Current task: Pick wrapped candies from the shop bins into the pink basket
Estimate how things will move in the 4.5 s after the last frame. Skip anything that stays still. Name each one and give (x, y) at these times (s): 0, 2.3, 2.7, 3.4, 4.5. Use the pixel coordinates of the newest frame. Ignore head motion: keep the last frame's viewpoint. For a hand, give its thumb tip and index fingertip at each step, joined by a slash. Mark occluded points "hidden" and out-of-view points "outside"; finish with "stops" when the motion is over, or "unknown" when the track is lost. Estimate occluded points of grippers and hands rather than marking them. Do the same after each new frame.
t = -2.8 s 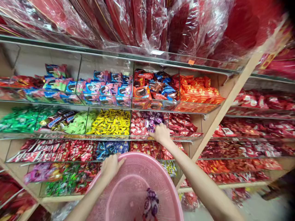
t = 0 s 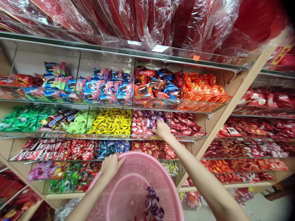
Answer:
pink plastic basket: (134, 196) (134, 194) (136, 196) (134, 196) (134, 203)
handful of purple wrapped candies: hidden hidden hidden (150, 119) (161, 215)
right hand: (153, 129)/(157, 124) outside (146, 128)/(148, 125) (147, 121)/(147, 120) outside/(159, 212)

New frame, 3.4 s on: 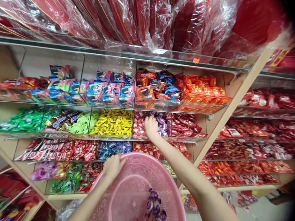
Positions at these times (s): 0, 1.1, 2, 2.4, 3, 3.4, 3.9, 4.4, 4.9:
pink plastic basket: (136, 196) (135, 203) (135, 196) (134, 195) (135, 199) (134, 199) stops
handful of purple wrapped candies: (151, 120) (163, 215) hidden hidden hidden hidden hidden hidden hidden
handful of purple wrapped candies: hidden hidden hidden (155, 119) (153, 156) (157, 201) hidden hidden hidden
right hand: (148, 122)/(148, 121) outside/(161, 213) (151, 123)/(156, 120) (148, 120)/(152, 120) (153, 160)/(154, 157) (158, 207)/(157, 200) (156, 176)/(157, 171) (149, 124)/(155, 121) (149, 124)/(154, 122)

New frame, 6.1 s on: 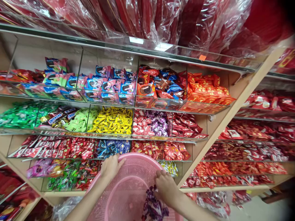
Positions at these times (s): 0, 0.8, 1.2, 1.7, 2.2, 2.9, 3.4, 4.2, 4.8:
handful of purple wrapped candies: hidden (161, 120) (155, 168) hidden hidden hidden hidden hidden hidden
handful of purple wrapped candies: hidden hidden hidden hidden (155, 122) (156, 121) (157, 168) hidden hidden
right hand: (156, 191)/(156, 181) (162, 121)/(162, 116) (159, 171)/(156, 166) (162, 190)/(158, 182) (153, 123)/(158, 123) (154, 120)/(158, 122) (156, 164)/(161, 168) (162, 135)/(164, 134) (158, 129)/(159, 125)

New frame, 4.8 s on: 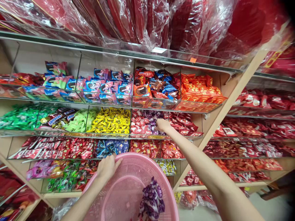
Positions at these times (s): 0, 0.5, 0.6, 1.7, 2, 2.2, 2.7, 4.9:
handful of purple wrapped candies: hidden (156, 121) (155, 120) (150, 184) hidden hidden hidden hidden
right hand: (155, 128)/(157, 125) (156, 121)/(156, 122) (155, 119)/(155, 118) (149, 179)/(151, 181) (157, 129)/(157, 129) (157, 128)/(158, 128) (157, 123)/(158, 125) (157, 124)/(157, 123)

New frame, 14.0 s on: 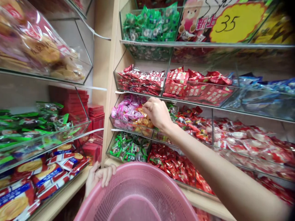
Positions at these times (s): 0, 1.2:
pink plastic basket: (136, 203) (134, 214)
handful of gold wrapped candies: (143, 112) outside
right hand: (144, 106)/(144, 110) (168, 208)/(161, 206)

